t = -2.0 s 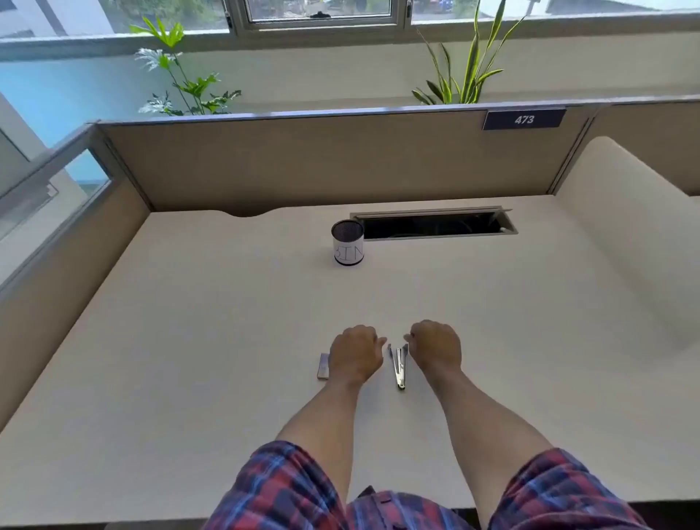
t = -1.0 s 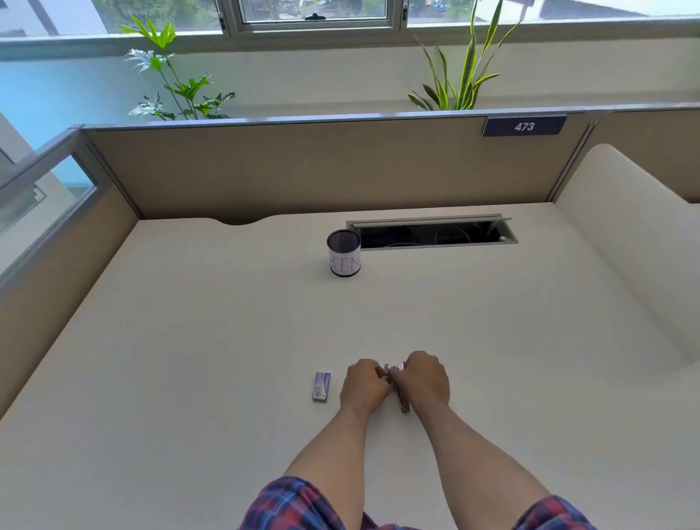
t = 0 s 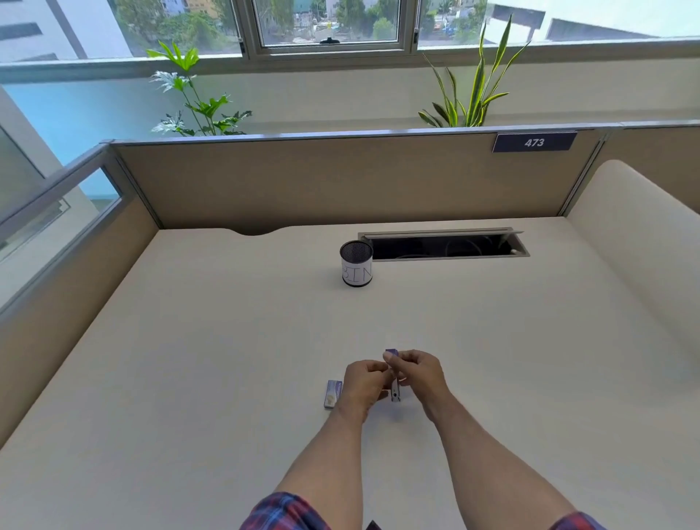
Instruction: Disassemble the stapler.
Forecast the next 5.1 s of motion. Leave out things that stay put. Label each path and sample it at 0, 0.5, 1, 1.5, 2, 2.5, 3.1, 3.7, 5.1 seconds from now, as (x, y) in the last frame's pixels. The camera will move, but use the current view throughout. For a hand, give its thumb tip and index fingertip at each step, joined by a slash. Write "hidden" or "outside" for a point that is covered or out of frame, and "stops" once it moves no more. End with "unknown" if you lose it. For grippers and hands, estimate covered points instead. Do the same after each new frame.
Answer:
left hand: (398, 372)/(397, 377) (392, 381)/(394, 383) (393, 379)/(393, 383) (395, 387)/(398, 375) (401, 387)/(383, 369) (378, 380)/(386, 378) (378, 376)/(390, 375) (384, 382)/(384, 381) (379, 365)/(382, 363)
right hand: (386, 359)/(389, 370) (383, 360)/(390, 374) (384, 361)/(390, 374) (379, 363)/(382, 368) (383, 369)/(383, 371) (386, 374)/(379, 371) (384, 369)/(379, 367) (378, 370)/(374, 376) (442, 346)/(422, 354)

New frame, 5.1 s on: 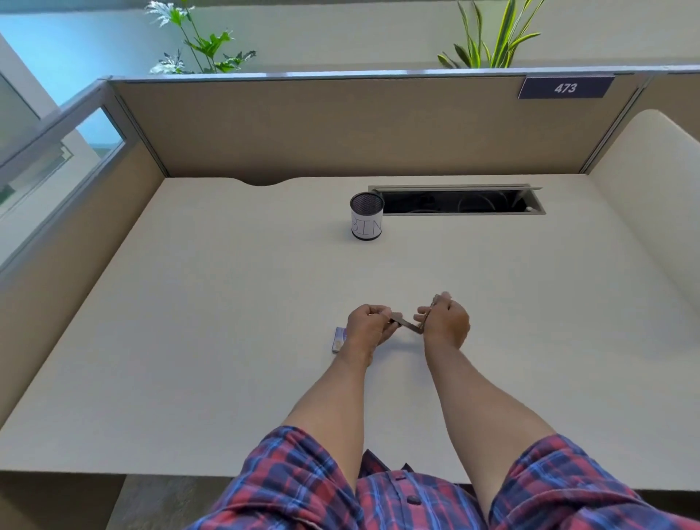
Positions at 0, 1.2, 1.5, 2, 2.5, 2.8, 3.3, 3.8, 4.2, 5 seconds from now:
left hand: (386, 314)/(389, 312) (409, 322)/(398, 334) (404, 325)/(396, 331) (409, 315)/(395, 335) (410, 315)/(394, 333) (406, 319)/(401, 334) (403, 324)/(401, 337) (399, 322)/(401, 337) (394, 319)/(392, 320) (390, 317)/(391, 321)
right hand: (449, 298)/(429, 305) (419, 321)/(406, 326) (419, 319)/(405, 321) (414, 317)/(403, 324) (413, 320)/(403, 325) (412, 320)/(403, 326) (412, 320)/(403, 327) (409, 318)/(401, 328) (411, 317)/(404, 325) (409, 317)/(404, 323)

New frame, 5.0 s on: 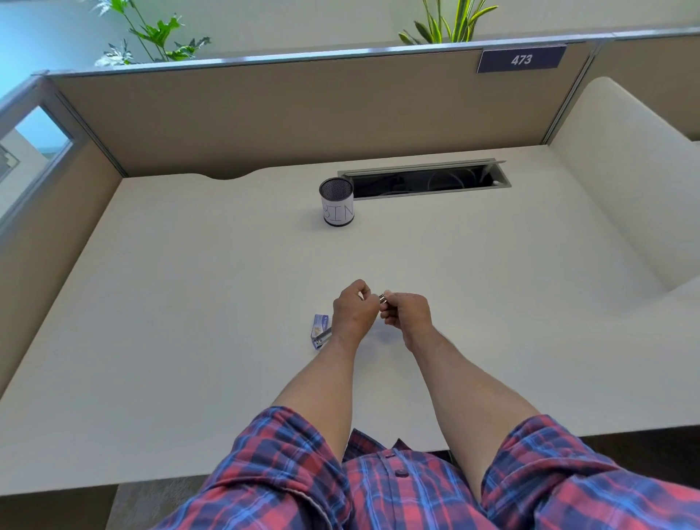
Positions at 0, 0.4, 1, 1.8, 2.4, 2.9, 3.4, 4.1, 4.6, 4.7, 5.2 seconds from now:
small metal stapler with purple top: (380, 302) (382, 303) (380, 311) (384, 314) (386, 312) (387, 308) (382, 296) (379, 290) (375, 293) stops
left hand: (367, 300)/(368, 303) (369, 302)/(373, 307) (380, 317)/(380, 312) (373, 320)/(377, 315) (378, 311)/(375, 313) (369, 315)/(371, 321) (361, 315)/(380, 302) (370, 303)/(372, 295) (359, 299)/(367, 295) (360, 297)/(364, 293) (365, 300)/(361, 296)
right hand: (386, 298)/(381, 304) (388, 301)/(383, 306) (395, 306)/(391, 312) (398, 308)/(394, 314) (397, 307)/(393, 313) (407, 299)/(402, 306) (400, 288)/(393, 293) (401, 290)/(399, 281) (392, 290)/(405, 261) (382, 296)/(381, 273) (395, 295)/(388, 289)

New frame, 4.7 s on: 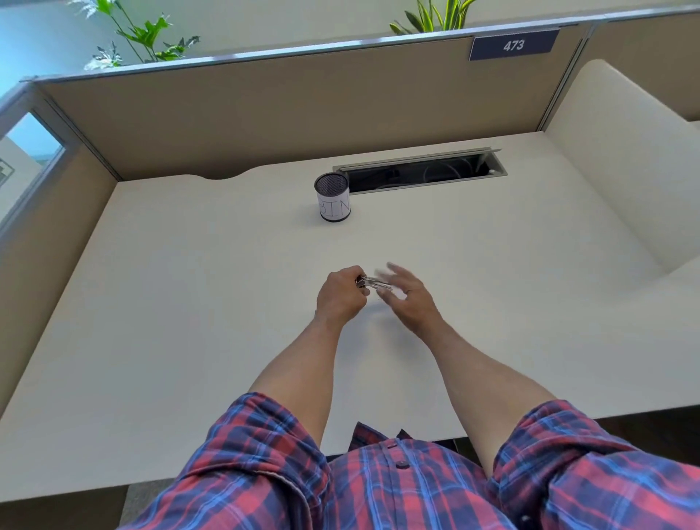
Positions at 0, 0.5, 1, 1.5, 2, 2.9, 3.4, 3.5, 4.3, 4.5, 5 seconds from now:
small metal stapler with purple top: (372, 283) (370, 283) (370, 286) (365, 284) (364, 288) (364, 293) (365, 298) (366, 298) (360, 297) (361, 293) (361, 291)
left hand: (359, 291)/(363, 287) (365, 294)/(361, 290) (366, 292)/(369, 288) (365, 290)/(367, 288) (365, 294)/(368, 294) (364, 293)/(372, 302) (371, 297)/(374, 312) (371, 296)/(374, 312) (364, 292)/(372, 312) (355, 294)/(359, 304) (365, 290)/(367, 303)
right hand: (381, 290)/(379, 266) (394, 288)/(387, 282) (396, 280)/(390, 275) (381, 284)/(386, 270) (372, 299)/(381, 271) (366, 295)/(379, 287) (371, 294)/(381, 287) (371, 295)/(382, 285) (369, 291)/(373, 294) (365, 299)/(371, 299) (370, 294)/(368, 292)

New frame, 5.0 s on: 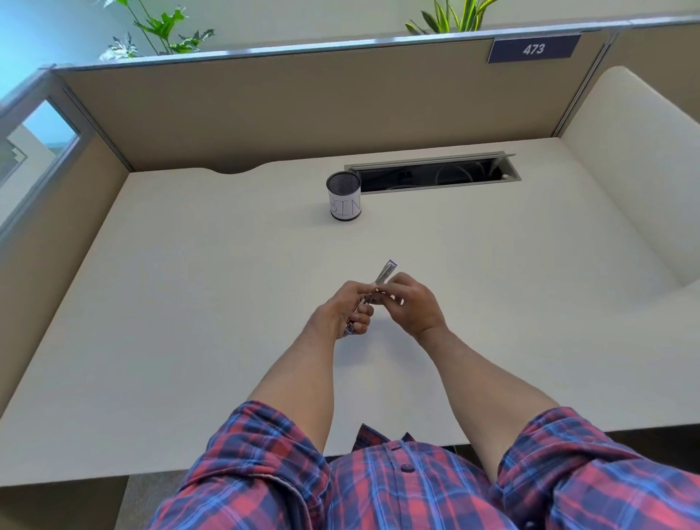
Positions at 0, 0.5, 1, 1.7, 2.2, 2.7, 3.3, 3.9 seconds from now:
left hand: (375, 291)/(376, 304) (373, 296)/(370, 300) (375, 298)/(370, 298) (373, 300)/(375, 304) (375, 307)/(371, 311) (372, 304)/(369, 303) (367, 294)/(374, 289) (365, 291)/(365, 290)
right hand: (379, 295)/(378, 293) (395, 274)/(405, 268) (391, 266)/(388, 271) (385, 281)/(384, 274) (393, 288)/(385, 283) (385, 279)/(381, 269) (394, 300)/(385, 276) (402, 286)/(394, 281)

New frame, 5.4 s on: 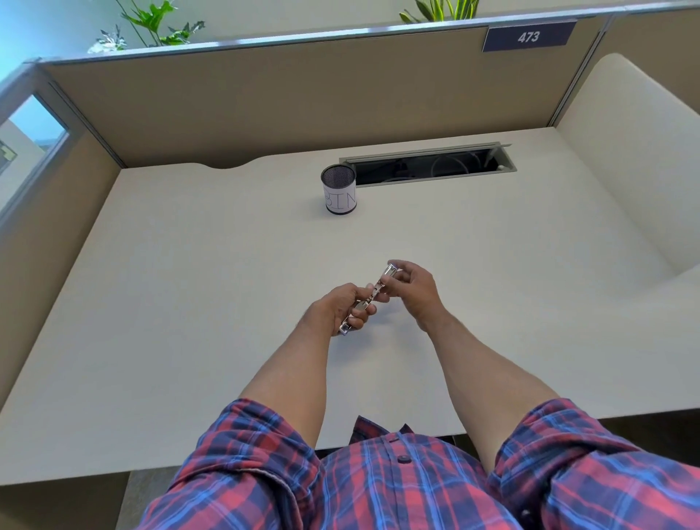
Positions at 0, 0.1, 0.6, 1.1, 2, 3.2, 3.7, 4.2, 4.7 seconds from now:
small metal stapler with purple top: (370, 297) (369, 299) (386, 295) (387, 304) (385, 306) (379, 305) stops
left hand: (372, 289)/(384, 303) (373, 289)/(384, 306) (374, 313)/(369, 310) (356, 312)/(361, 308) (341, 308)/(352, 307) (352, 301)/(350, 301) (353, 293)/(352, 298) (354, 288)/(353, 294) (342, 241)/(333, 224)
right hand: (385, 281)/(390, 269) (386, 282)/(390, 272) (409, 284)/(412, 280) (417, 294)/(420, 298) (419, 300)/(422, 304) (406, 292)/(402, 293) (390, 293)/(390, 298) (388, 291)/(385, 295) (367, 238)/(366, 237)

